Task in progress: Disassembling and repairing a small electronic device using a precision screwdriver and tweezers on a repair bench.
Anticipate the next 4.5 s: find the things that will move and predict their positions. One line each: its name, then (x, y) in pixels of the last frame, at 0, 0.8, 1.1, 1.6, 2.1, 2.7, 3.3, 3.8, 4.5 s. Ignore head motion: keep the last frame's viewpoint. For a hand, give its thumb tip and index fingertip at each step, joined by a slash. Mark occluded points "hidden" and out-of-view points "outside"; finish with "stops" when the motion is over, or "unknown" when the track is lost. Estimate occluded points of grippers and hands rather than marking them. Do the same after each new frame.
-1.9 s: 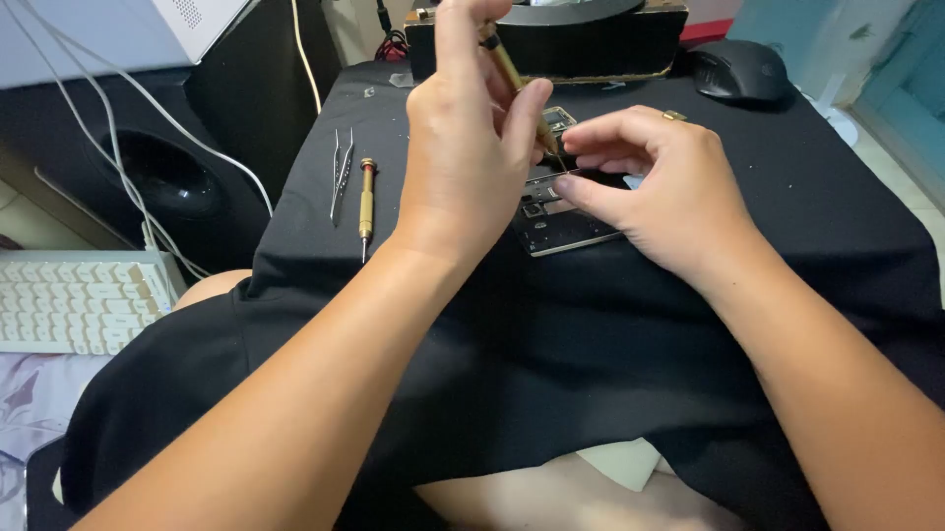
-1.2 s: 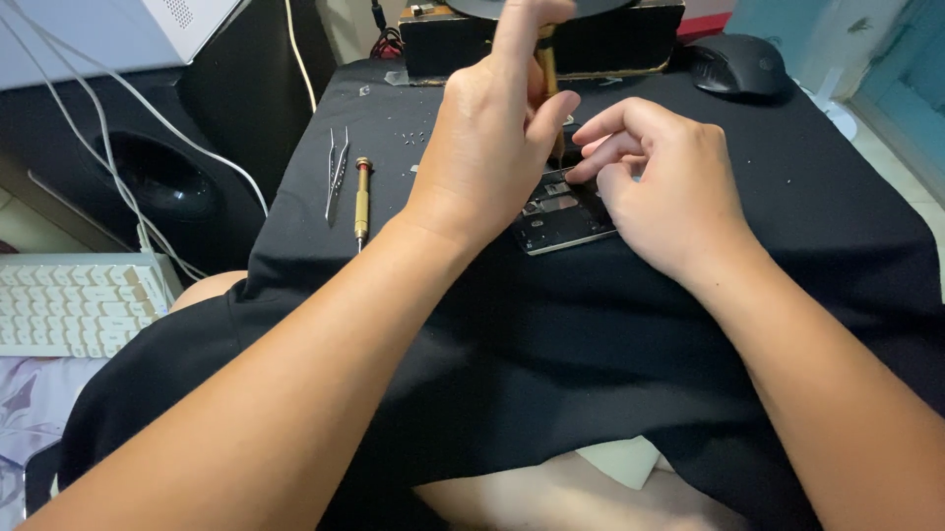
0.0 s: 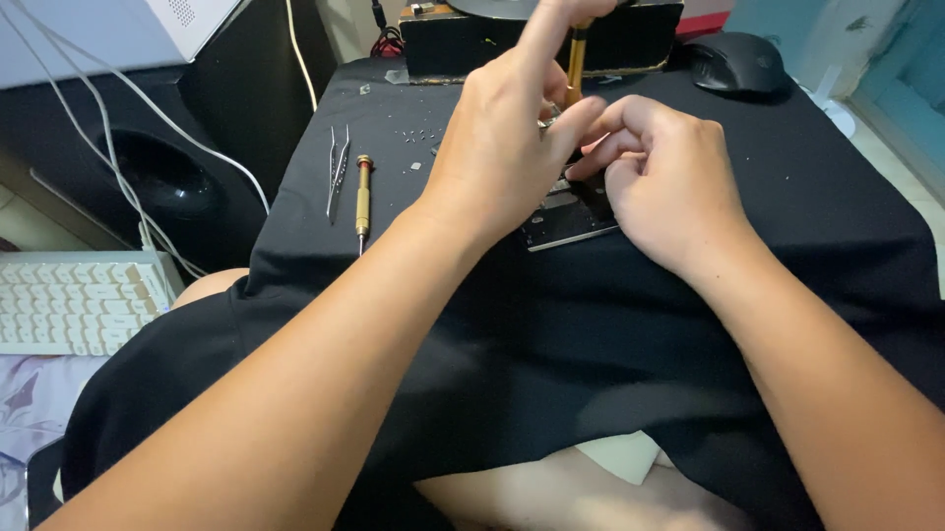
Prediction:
brass precision screwdriver with black collar: (574, 86) (352, 83) (361, 61) (488, 120) (491, 118) (548, 105) (578, 108) (590, 109) (597, 113)
left hand: (584, 109)/(605, 6) (357, 75)/(323, 26) (373, 54)/(329, 10) (481, 118)/(445, 58) (485, 115)/(454, 56) (559, 112)/(539, 13) (573, 127)/(600, 28) (601, 106)/(621, 28) (614, 126)/(634, 38)
right hand: (642, 169)/(582, 149) (629, 166)/(571, 156) (593, 159)/(570, 148) (555, 176)/(554, 163) (560, 173)/(560, 172) (641, 161)/(585, 154) (649, 159)/(585, 162) (651, 168)/(590, 165) (644, 173)/(590, 170)

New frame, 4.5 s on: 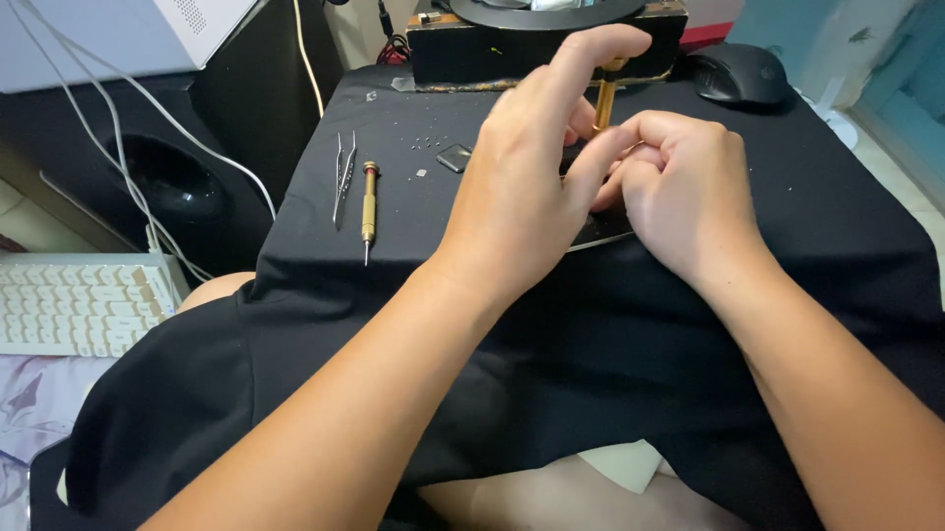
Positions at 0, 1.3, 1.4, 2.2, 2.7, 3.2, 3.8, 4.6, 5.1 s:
brass precision screwdriver with black collar: (602, 124) (379, 132) (383, 130) (333, 86) (363, 96) (426, 109) (470, 137) (451, 109) (478, 114)
opened black smartphone: (605, 223) (643, 231) (664, 242) (637, 208) (612, 207) (551, 220) stops
left hand: (619, 137)/(640, 52) (387, 126)/(328, 60) (391, 126)/(336, 62) (334, 74)/(293, 19) (364, 86)/(333, 37) (421, 104)/(383, 53) (461, 134)/(426, 84) (458, 101)/(410, 33) (487, 111)/(464, 36)
right hand: (648, 183)/(594, 179) (693, 293)/(685, 214) (714, 307)/(709, 235) (657, 271)/(643, 148) (584, 245)/(617, 165) (526, 185)/(534, 169) (537, 179)/(544, 183) (566, 184)/(539, 184) (582, 185)/(533, 190)

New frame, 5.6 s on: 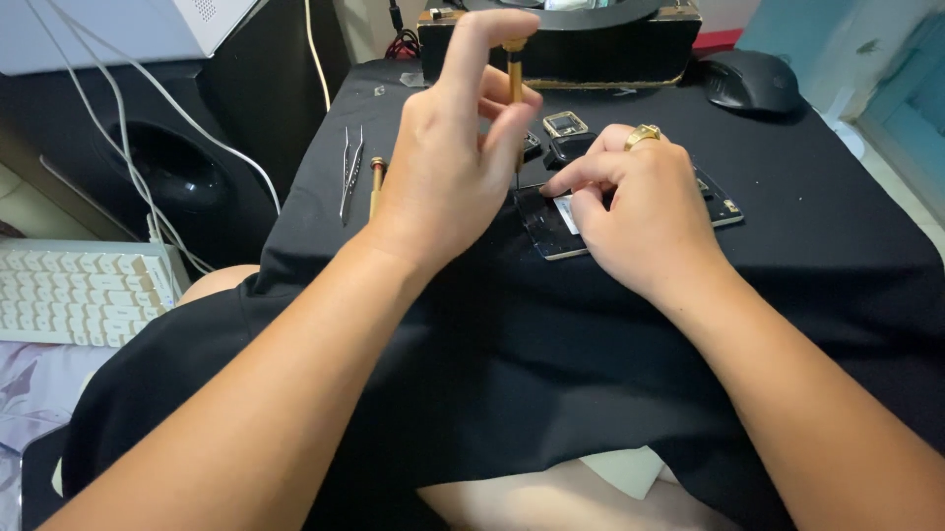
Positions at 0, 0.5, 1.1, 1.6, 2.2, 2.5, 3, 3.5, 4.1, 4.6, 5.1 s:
brass precision screwdriver with black collar: (517, 109) (517, 104) (479, 113) (489, 127) (487, 128) (492, 120) (520, 110) (559, 104) (555, 96) (554, 100) (378, 74)
left hand: (530, 103)/(533, 28) (531, 112)/(530, 21) (484, 108)/(431, 41) (489, 125)/(445, 71) (491, 122)/(443, 68) (497, 114)/(451, 53) (531, 113)/(508, 25) (558, 113)/(584, 26) (540, 113)/(574, 14) (543, 130)/(575, 15) (389, 75)/(355, 6)
right hand: (588, 187)/(545, 189) (593, 184)/(541, 187) (550, 191)/(540, 177) (544, 188)/(551, 193) (550, 188)/(554, 194) (541, 197)/(554, 180) (576, 184)/(552, 176) (561, 189)/(555, 183) (565, 179)/(562, 173) (562, 184)/(558, 180) (552, 175)/(546, 186)

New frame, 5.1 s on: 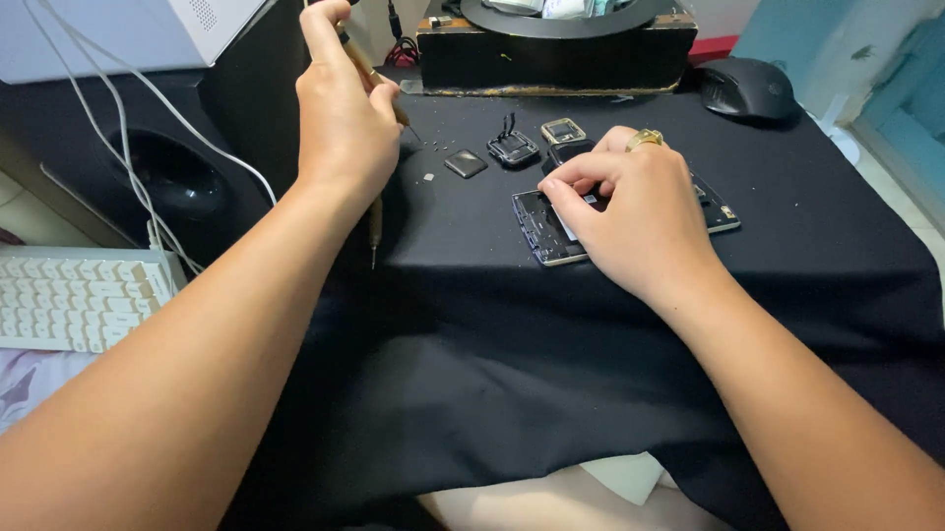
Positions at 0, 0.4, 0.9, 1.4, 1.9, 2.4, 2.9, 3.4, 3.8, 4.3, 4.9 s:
brass precision screwdriver with black collar: (376, 83) (379, 87) (478, 142) (481, 146) (473, 125) (502, 134) (532, 126) (528, 125) (525, 133) (532, 137) (387, 75)
left hand: (387, 84)/(353, 16) (388, 81)/(350, 23) (483, 129)/(440, 88) (490, 134)/(445, 87) (490, 123)/(444, 44) (519, 146)/(498, 47) (521, 127)/(555, 43) (522, 135)/(551, 45) (529, 146)/(548, 53) (541, 156)/(561, 56) (394, 71)/(363, 16)
right hand: (548, 182)/(542, 193) (556, 183)/(544, 180) (540, 193)/(542, 186) (540, 196)/(545, 196) (549, 195)/(541, 198) (555, 195)/(541, 191) (553, 197)/(543, 194) (554, 196)/(547, 195) (536, 206)/(531, 196) (523, 218)/(528, 194) (532, 209)/(548, 230)

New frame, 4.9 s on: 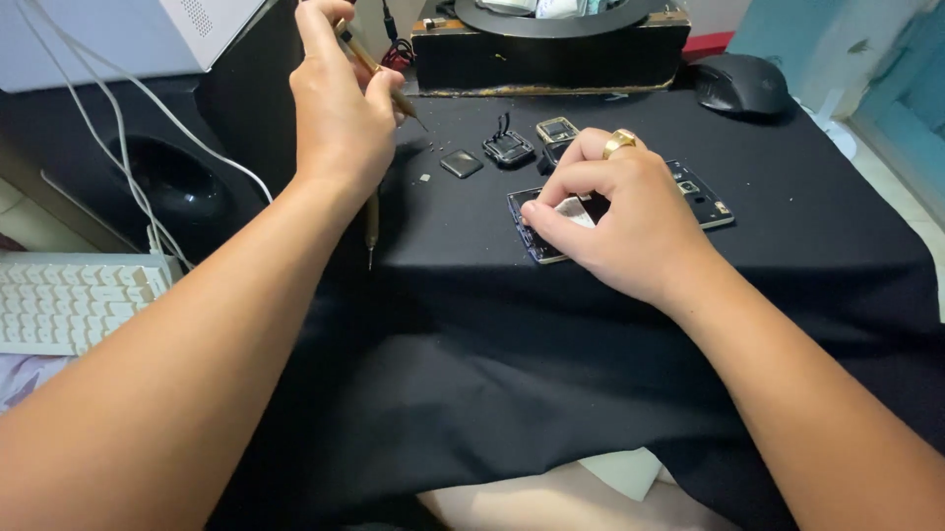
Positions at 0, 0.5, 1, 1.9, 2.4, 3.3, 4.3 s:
brass precision screwdriver with black collar: (382, 78) (384, 89) (452, 111) (476, 135) (482, 130) (510, 136) (558, 124)
left hand: (389, 74)/(357, 20) (386, 84)/(356, 29) (447, 104)/(403, 63) (469, 130)/(436, 80) (482, 126)/(448, 65) (520, 145)/(507, 54) (531, 137)/(591, 47)
right hand: (527, 209)/(543, 229) (547, 192)/(539, 197) (539, 189)/(537, 167) (540, 189)/(543, 189) (539, 189)/(544, 190) (605, 189)/(543, 177) (607, 199)/(554, 188)

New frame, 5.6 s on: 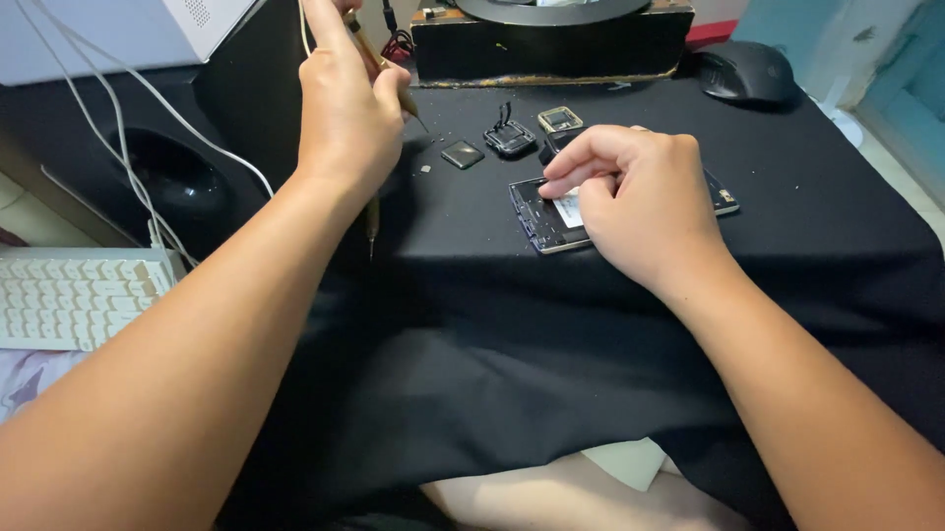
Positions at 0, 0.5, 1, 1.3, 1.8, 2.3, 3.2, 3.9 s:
brass precision screwdriver with black collar: (390, 78) (392, 85) (469, 121) (477, 128) (479, 124) (485, 114) (522, 134) (541, 132)
left hand: (405, 66)/(362, 1) (389, 70)/(357, 17) (469, 114)/(423, 65) (477, 122)/(433, 70) (474, 116)/(435, 55) (496, 112)/(454, 31) (519, 144)/(529, 49) (524, 146)/(565, 47)
right hand: (608, 179)/(544, 179) (584, 171)/(544, 175) (535, 183)/(536, 175) (541, 180)/(541, 180) (543, 182)/(545, 186) (540, 186)/(538, 183) (604, 180)/(546, 169) (602, 179)/(547, 174)

